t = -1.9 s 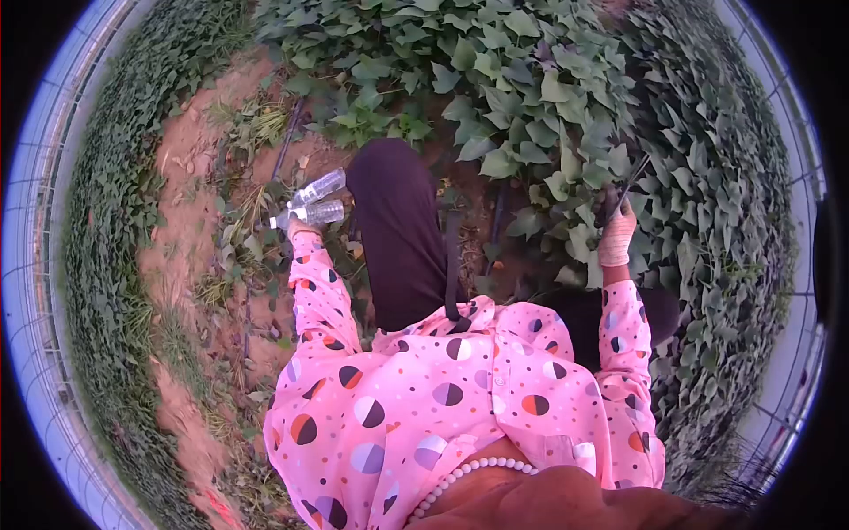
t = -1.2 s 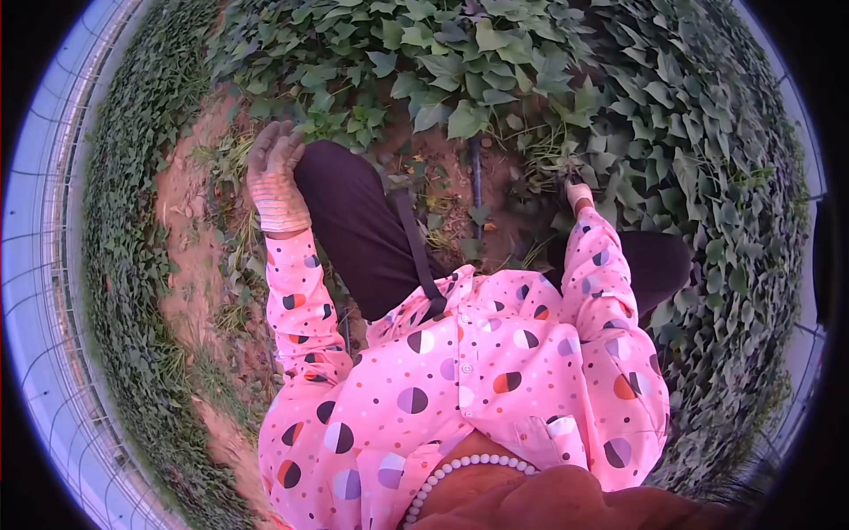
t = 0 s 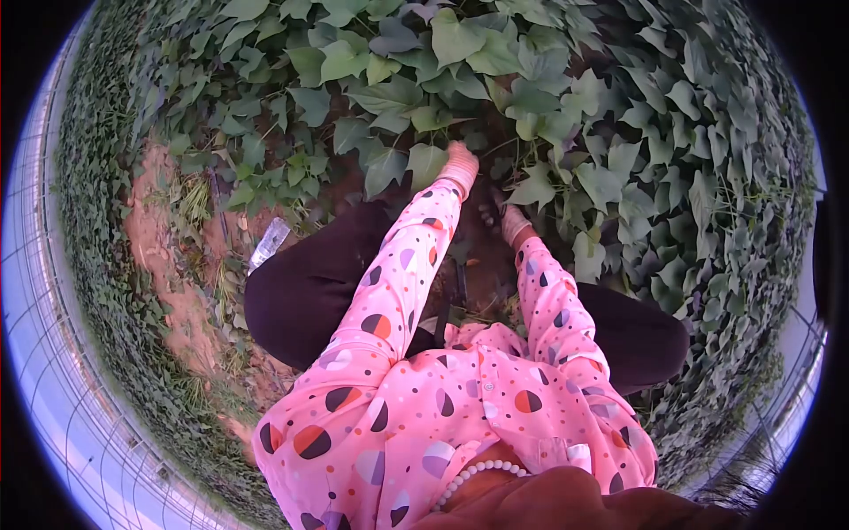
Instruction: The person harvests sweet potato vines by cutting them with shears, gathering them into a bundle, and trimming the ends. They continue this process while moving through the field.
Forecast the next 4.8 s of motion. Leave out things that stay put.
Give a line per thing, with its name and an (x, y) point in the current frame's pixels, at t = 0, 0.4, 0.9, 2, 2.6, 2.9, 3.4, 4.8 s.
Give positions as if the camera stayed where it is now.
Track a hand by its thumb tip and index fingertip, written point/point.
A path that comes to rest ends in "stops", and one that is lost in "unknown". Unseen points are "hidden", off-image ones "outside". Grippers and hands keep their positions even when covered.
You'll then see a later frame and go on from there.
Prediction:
black metal shears: (496, 196) (514, 198) (538, 201) (561, 165) (458, 116) (439, 163) (467, 65) (474, 124)
bundle of sweet potato vines: (444, 129) (420, 117) (169, 104) (337, 180) (354, 177) (368, 176) (355, 178) (356, 167)
left hand: (466, 167)/(464, 160) (437, 134)/(429, 128) (143, 113)/(149, 98) (330, 166)/(326, 152) (344, 168)/(344, 151) (346, 171)/(349, 147) (340, 179)/(342, 160) (347, 179)/(352, 152)
right hand: (497, 185)/(484, 203) (505, 190)/(499, 195) (542, 187)/(520, 197) (557, 159)/(545, 166) (426, 117)/(424, 127) (429, 172)/(433, 172) (464, 69)/(469, 76) (471, 129)/(479, 122)

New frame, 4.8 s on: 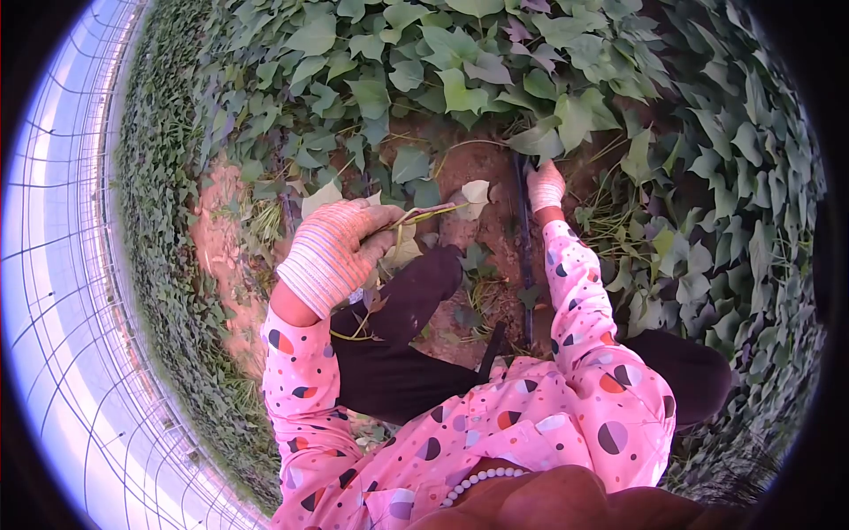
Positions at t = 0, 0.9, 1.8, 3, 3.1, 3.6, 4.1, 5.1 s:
black metal shears: (532, 162) (477, 211) (548, 249) (583, 257) (582, 258) (584, 258) (606, 230) (610, 297)
bundle of sweet potato vines: (398, 228) (448, 181) (423, 237) (451, 256) (450, 252) (474, 267) (509, 291) (533, 323)
left hand: (389, 239)/(395, 213) (450, 220)/(422, 153) (271, 242)/(233, 218) (397, 219)/(384, 182) (389, 215)/(379, 180) (433, 230)/(419, 196) (497, 265)/(498, 242) (538, 308)/(531, 265)
right hand: (529, 167)/(537, 159) (427, 249)/(431, 232) (555, 260)/(558, 260) (580, 258)/(580, 267) (578, 257)/(578, 266) (579, 264)/(583, 261) (619, 243)/(616, 240) (568, 318)/(564, 298)

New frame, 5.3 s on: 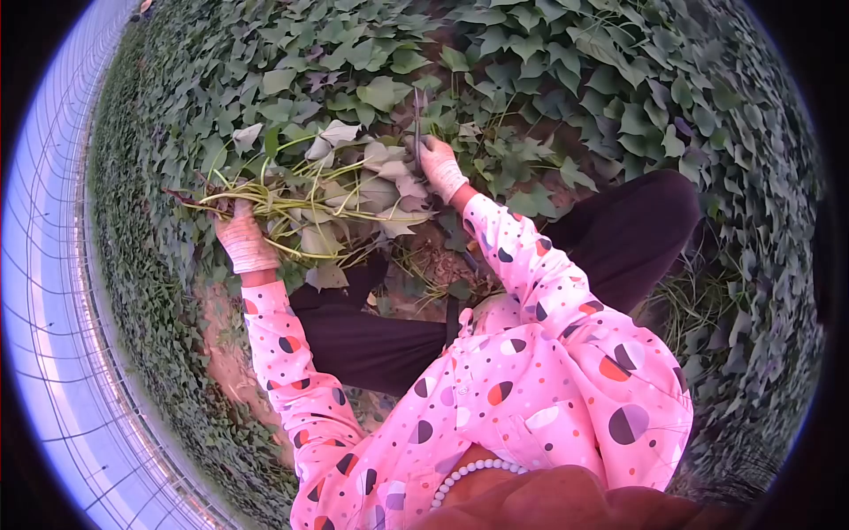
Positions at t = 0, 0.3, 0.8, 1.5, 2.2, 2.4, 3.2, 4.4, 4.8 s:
black metal shears: (418, 130) (505, 204) (479, 182) (487, 138) (485, 108) (346, 119) (486, 168) (460, 106) (482, 125)
bundle of sweet potato vines: (302, 201) (266, 209) (280, 211) (290, 207) (297, 209) (313, 202) (275, 221) (280, 212) (282, 210)
left hand: (241, 189)/(234, 185) (214, 196)/(197, 203) (231, 192)/(217, 198) (244, 191)/(230, 193) (259, 189)/(247, 202) (300, 193)/(286, 186) (235, 209)/(223, 208) (249, 206)/(237, 205) (260, 206)/(250, 201)
right hand: (409, 140)/(412, 149) (497, 206)/(508, 209) (468, 170)/(466, 192) (480, 142)/(486, 142) (479, 120)/(487, 116) (339, 154)/(340, 138) (481, 171)/(495, 173) (455, 119)/(465, 116) (483, 140)/(498, 133)

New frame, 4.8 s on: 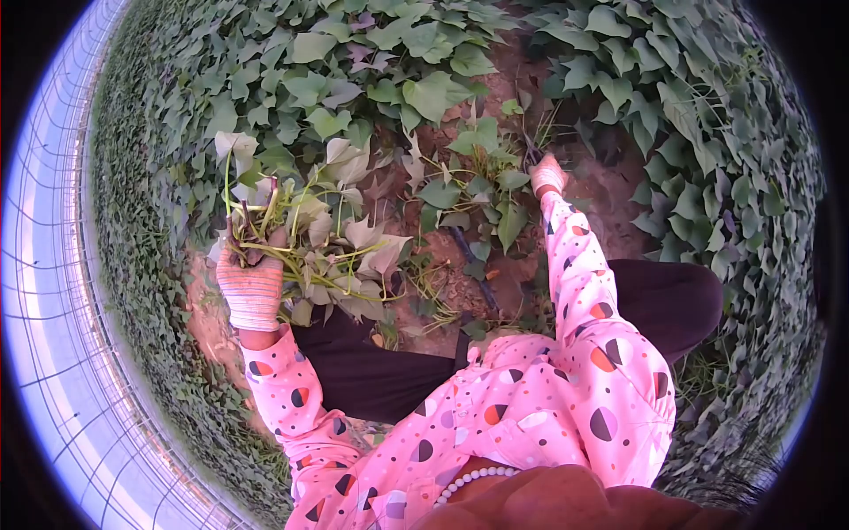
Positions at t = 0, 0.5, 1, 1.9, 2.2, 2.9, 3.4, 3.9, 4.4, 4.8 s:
black metal shears: (532, 148) (458, 118) (364, 233) (380, 329) (355, 365) (355, 377) (371, 386) (386, 375) (393, 443) (497, 524)
bundle of sweet potato vines: (302, 241) (337, 253) (374, 316) (385, 382) (385, 392) (382, 409) (398, 377) (379, 402) (407, 422) (232, 513)
left hand: (275, 234)/(262, 223) (335, 244)/(312, 205) (358, 268)/(329, 216) (356, 362)/(338, 311) (368, 366)/(357, 326) (344, 393)/(345, 355) (367, 341)/(366, 319) (377, 417)/(329, 357) (438, 430)/(418, 405) (214, 528)/(198, 518)
right hand: (530, 166)/(546, 162) (449, 157)/(453, 152) (349, 310)/(360, 263) (361, 375)/(364, 331) (344, 398)/(344, 354) (343, 386)/(342, 370) (349, 391)/(351, 373) (359, 386)/(364, 364) (378, 440)/(377, 408) (442, 488)/(421, 436)

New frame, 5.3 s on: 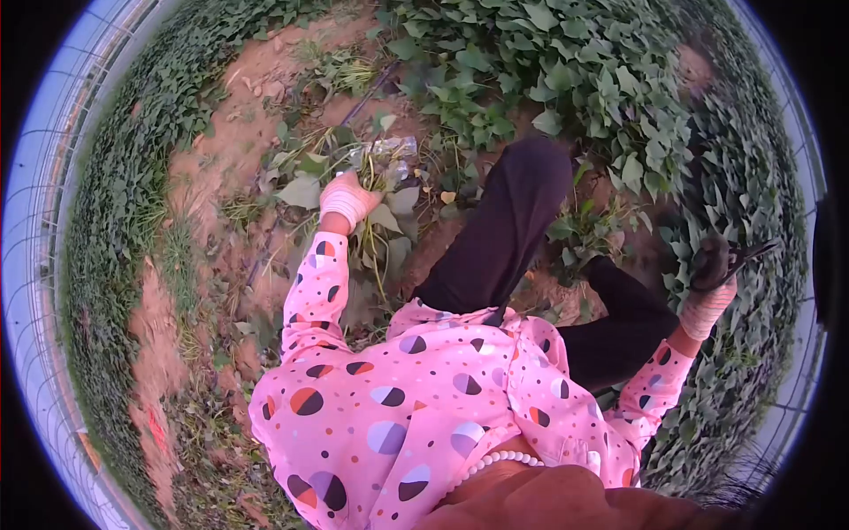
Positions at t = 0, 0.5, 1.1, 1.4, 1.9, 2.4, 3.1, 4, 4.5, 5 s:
black metal shears: (736, 261) (690, 197) (599, 152) (607, 146) (578, 142) (570, 153) hidden hidden hidden hidden
bundle of sweet potato vines: (358, 185) (385, 175) hidden hidden hidden hidden hidden hidden hidden hidden
leafy sweet potato vine bunch: hidden hidden hidden hidden hidden hidden (502, 81) (483, 64) (481, 63) (422, 33)
left hand: (376, 193)/(354, 183) (438, 188)/(425, 184) (553, 119)/(558, 114) (550, 125)/(546, 117) (557, 132)/(546, 125) (529, 192)/(521, 193) (515, 104)/(510, 103) (498, 82)/(493, 75) (509, 79)/(498, 75) (409, 36)/(403, 29)
right hand: (720, 247)/(712, 237) (682, 191)/(677, 197) (597, 152)/(598, 157) (602, 136)/(597, 149) (574, 131)/(567, 136) (565, 152)/(567, 163) (548, 89)/(550, 95) (524, 94)/(524, 99) (539, 109)/(539, 113) (538, 114)/(535, 113)

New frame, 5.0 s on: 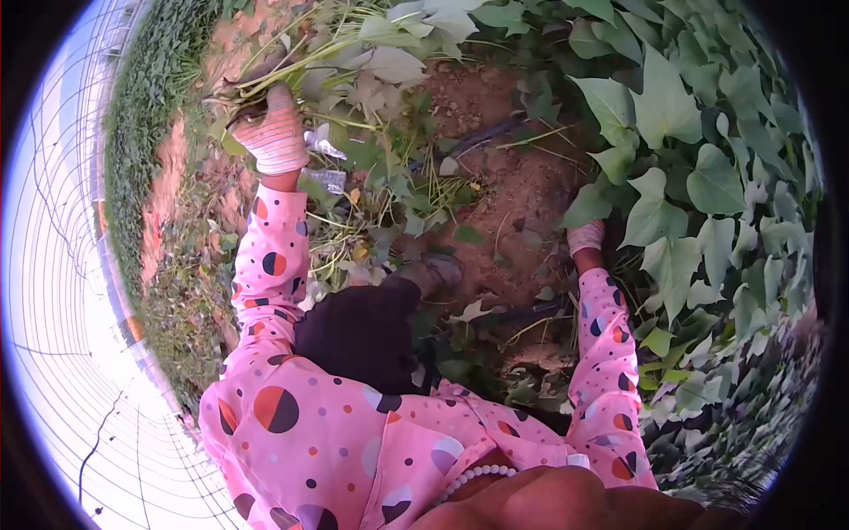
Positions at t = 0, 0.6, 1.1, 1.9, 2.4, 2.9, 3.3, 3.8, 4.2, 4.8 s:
black metal shears: hidden hidden (532, 356) (551, 473) (608, 468) (646, 382) (650, 349) (626, 378) (623, 355) (613, 377)
leafy sweet potato vine bunch: (332, 64) (298, 266) hidden hidden hidden hidden hidden hidden hidden hidden
thin sweet potato vine: hidden hidden hidden hidden hidden hidden (594, 320) (596, 347) (591, 341) (547, 361)
left hand: (282, 89)/(274, 74) (316, 248)/(306, 233) (350, 245)/(341, 238) (310, 260)/(310, 259) (433, 386)/(447, 360) (554, 256)/(580, 247) (532, 266)/(548, 246) (608, 339)/(619, 319) (611, 327)/(610, 319) (555, 364)/(550, 357)
right hand: (573, 207)/(576, 200) (581, 200)/(585, 198) (528, 374)/(540, 364) (555, 476)/(550, 469) (603, 470)/(599, 461) (634, 387)/(632, 376) (653, 343)/(647, 336) (636, 373)/(615, 372) (632, 348)/(611, 354) (619, 374)/(604, 376)

